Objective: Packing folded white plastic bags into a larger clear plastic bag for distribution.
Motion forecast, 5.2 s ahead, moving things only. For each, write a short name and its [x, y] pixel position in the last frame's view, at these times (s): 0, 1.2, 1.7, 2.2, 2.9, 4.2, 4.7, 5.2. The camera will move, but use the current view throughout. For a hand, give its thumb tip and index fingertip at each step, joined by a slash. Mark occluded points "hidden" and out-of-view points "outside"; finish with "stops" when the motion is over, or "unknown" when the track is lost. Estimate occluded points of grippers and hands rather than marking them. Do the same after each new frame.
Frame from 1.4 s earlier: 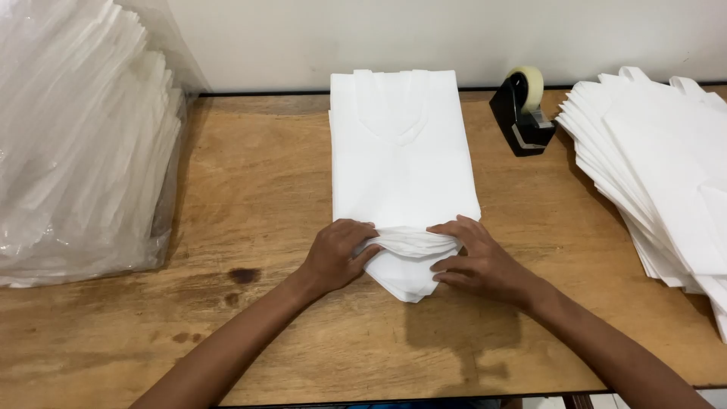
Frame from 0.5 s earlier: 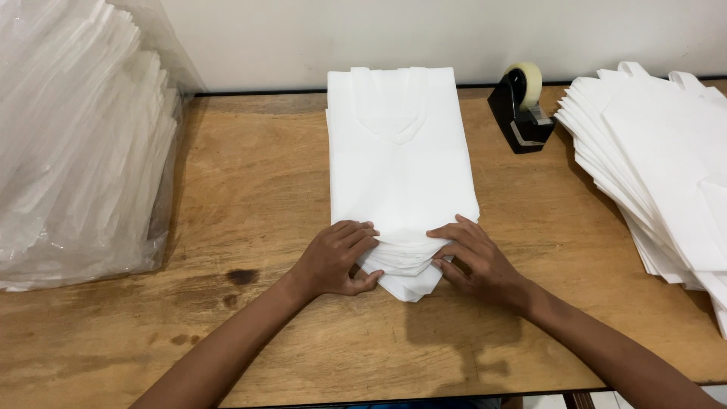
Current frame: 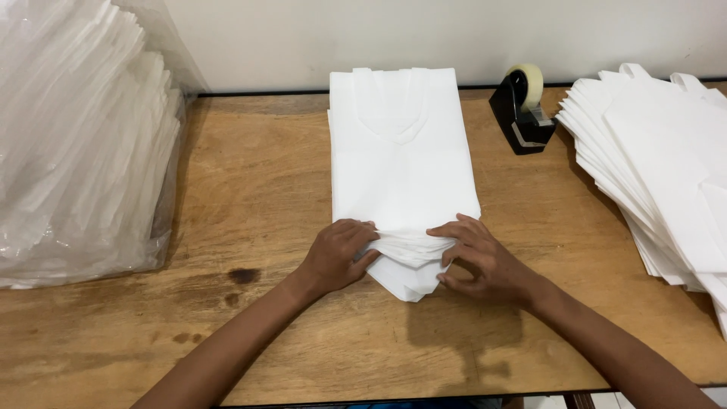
single white bag with handles: [676, 168] [676, 168] [676, 168] [676, 168] [676, 168] [676, 168] [669, 204] [671, 195]
left hand: [378, 252]/[377, 239] [382, 252]/[378, 239] [374, 242]/[373, 226] [382, 281]/[375, 243] [376, 261]/[370, 235] [621, 213]/[688, 166] [627, 212]/[650, 205] [704, 214]/[705, 187]
right hand: [438, 278]/[443, 267] [435, 278]/[447, 263] [438, 275]/[436, 268] [437, 261]/[441, 257] [437, 261]/[433, 242] [679, 234]/[725, 197] [673, 280]/[715, 241] outside

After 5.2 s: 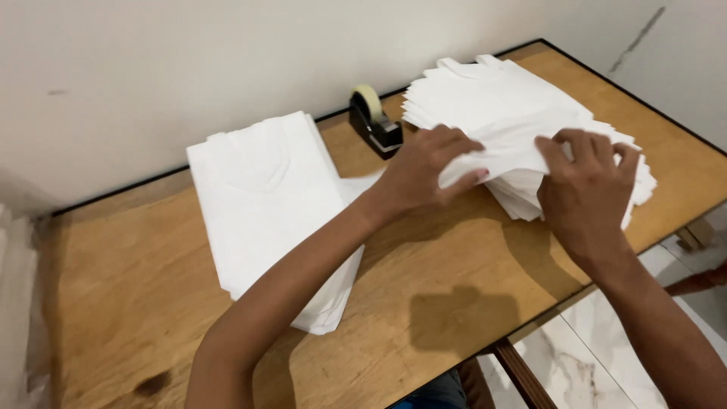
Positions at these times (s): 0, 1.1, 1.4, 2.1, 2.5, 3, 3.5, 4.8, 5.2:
stack of folded white bags: [276, 214] [276, 214] [277, 235] [276, 230] [279, 229] [280, 229] [289, 220] [316, 195] [316, 195]
single white bag with handles: [505, 153] [298, 215] [298, 215] [297, 215] hidden hidden hidden hidden hidden
left hand: [486, 174]/[482, 152] [219, 206]/[206, 196] [207, 217]/[179, 206] [223, 263]/[205, 243] [253, 318]/[209, 250] [256, 310]/[208, 245] [262, 298]/[220, 241] [257, 266]/[223, 222] [77, 370]/[77, 331]
right hand: [572, 163]/[542, 139] [300, 142]/[305, 104] [337, 161]/[339, 147] [330, 214]/[348, 191] [361, 274]/[343, 187] [357, 266]/[341, 195] [363, 255]/[349, 190] [412, 192]/[372, 159] [256, 231]/[204, 215]

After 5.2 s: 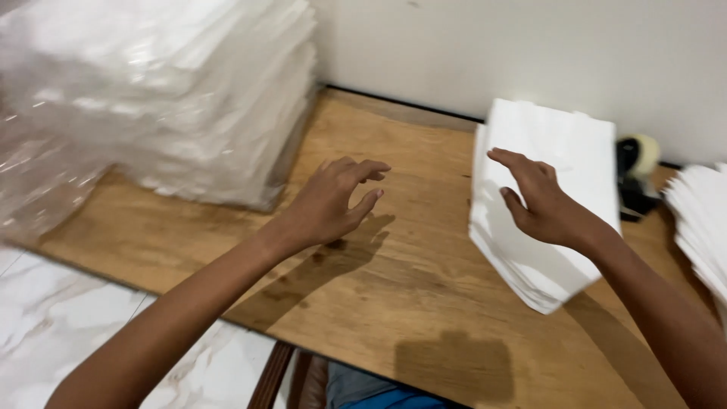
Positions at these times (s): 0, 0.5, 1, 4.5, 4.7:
clear plastic bag: [40, 182] [40, 182] [40, 182] [456, 41] [489, 74]
left hand: [376, 194]/[389, 171] outside [20, 237]/outside [310, 28]/[349, 44] [402, 83]/[381, 79]
right hand: [510, 195]/[489, 156] [138, 216]/[86, 186] [51, 215]/outside unknown

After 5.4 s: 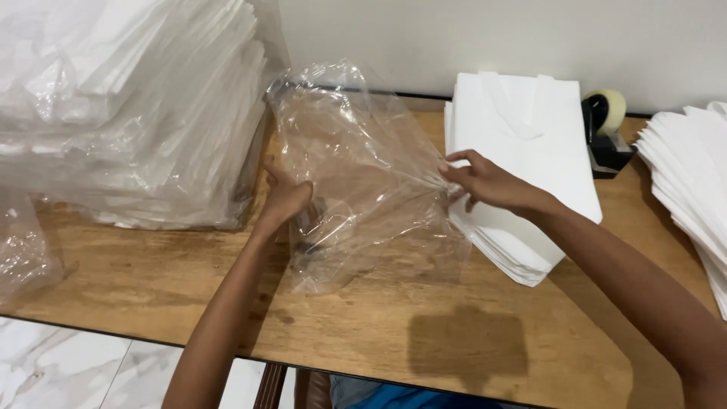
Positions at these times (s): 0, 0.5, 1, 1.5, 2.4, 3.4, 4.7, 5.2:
clear plastic bag: [363, 187] [357, 179] [358, 207] [364, 210] [379, 225] [363, 151] [344, 163] [350, 165]
left hand: [310, 186]/[277, 156] [305, 191]/[291, 160] [288, 169]/[283, 157] [300, 191]/[305, 161] [284, 184]/[268, 135] [294, 104]/[242, 100] [312, 118]/[298, 92] [314, 112]/[299, 96]
right hand: [438, 164]/[449, 160] [433, 166]/[427, 141] [430, 113]/[426, 110] [392, 136]/[394, 142] [417, 107]/[412, 96] [389, 80]/[401, 42] [328, 120]/[313, 85] [332, 127]/[327, 103]

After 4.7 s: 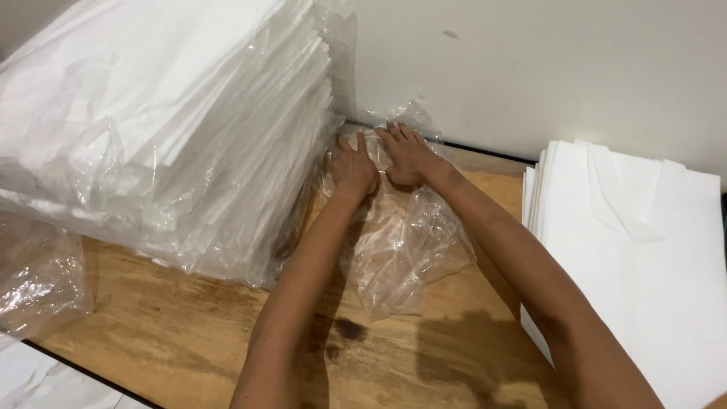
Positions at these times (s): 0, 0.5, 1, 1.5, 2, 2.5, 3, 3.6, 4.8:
clear plastic bag: [398, 216] [403, 218] [430, 249] [432, 234] [418, 233] [417, 234] [419, 245] [424, 244] [419, 249]
left hand: [369, 162]/[358, 133] [372, 155]/[359, 134] [438, 266]/[439, 218] [426, 233]/[423, 205] [411, 227]/[405, 201] [413, 223]/[403, 197] [447, 298]/[461, 272] [428, 390]/[448, 336] [425, 393]/[448, 326]
right hand: [388, 170]/[377, 130] [392, 179]/[389, 150] [513, 218]/[516, 201] [450, 344]/[456, 325] [468, 370]/[470, 357] [471, 369]/[468, 365] [453, 381]/[453, 374] [448, 387]/[452, 379] outside/[444, 390]

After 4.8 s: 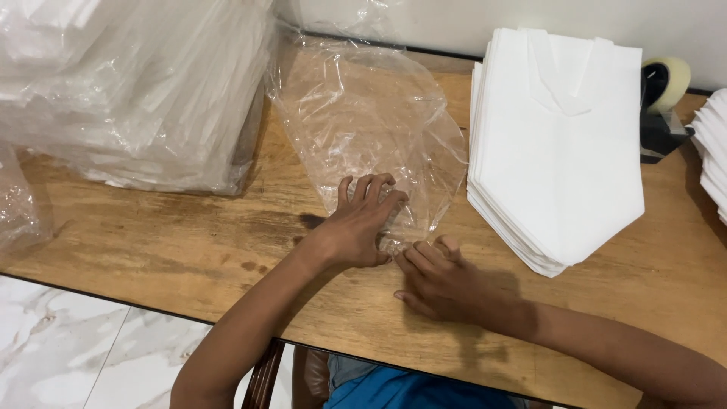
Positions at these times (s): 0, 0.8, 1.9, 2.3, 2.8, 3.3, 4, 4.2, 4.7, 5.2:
clear plastic bag: [369, 136] [372, 130] [374, 127] [381, 124] [393, 131] [366, 133] [392, 148] [384, 147] [384, 155] [376, 177]
left hand: [384, 263]/[401, 205] [397, 215]/[398, 205] [396, 203]/[393, 202] [396, 185]/[399, 181] [408, 224]/[414, 184] [410, 226]/[386, 193] [328, 118]/[314, 108] [307, 112]/[272, 98] [292, 118]/[272, 94] [279, 95]/[273, 83]
right hand: [399, 290]/[401, 259] [395, 294]/[401, 258] [449, 216]/[456, 213] [452, 213]/[454, 203] [513, 212]/[500, 202] [530, 227]/[519, 204] [548, 161]/[540, 150] [473, 69]/[473, 72] [396, 64]/[418, 49] [398, 55]/[402, 56]

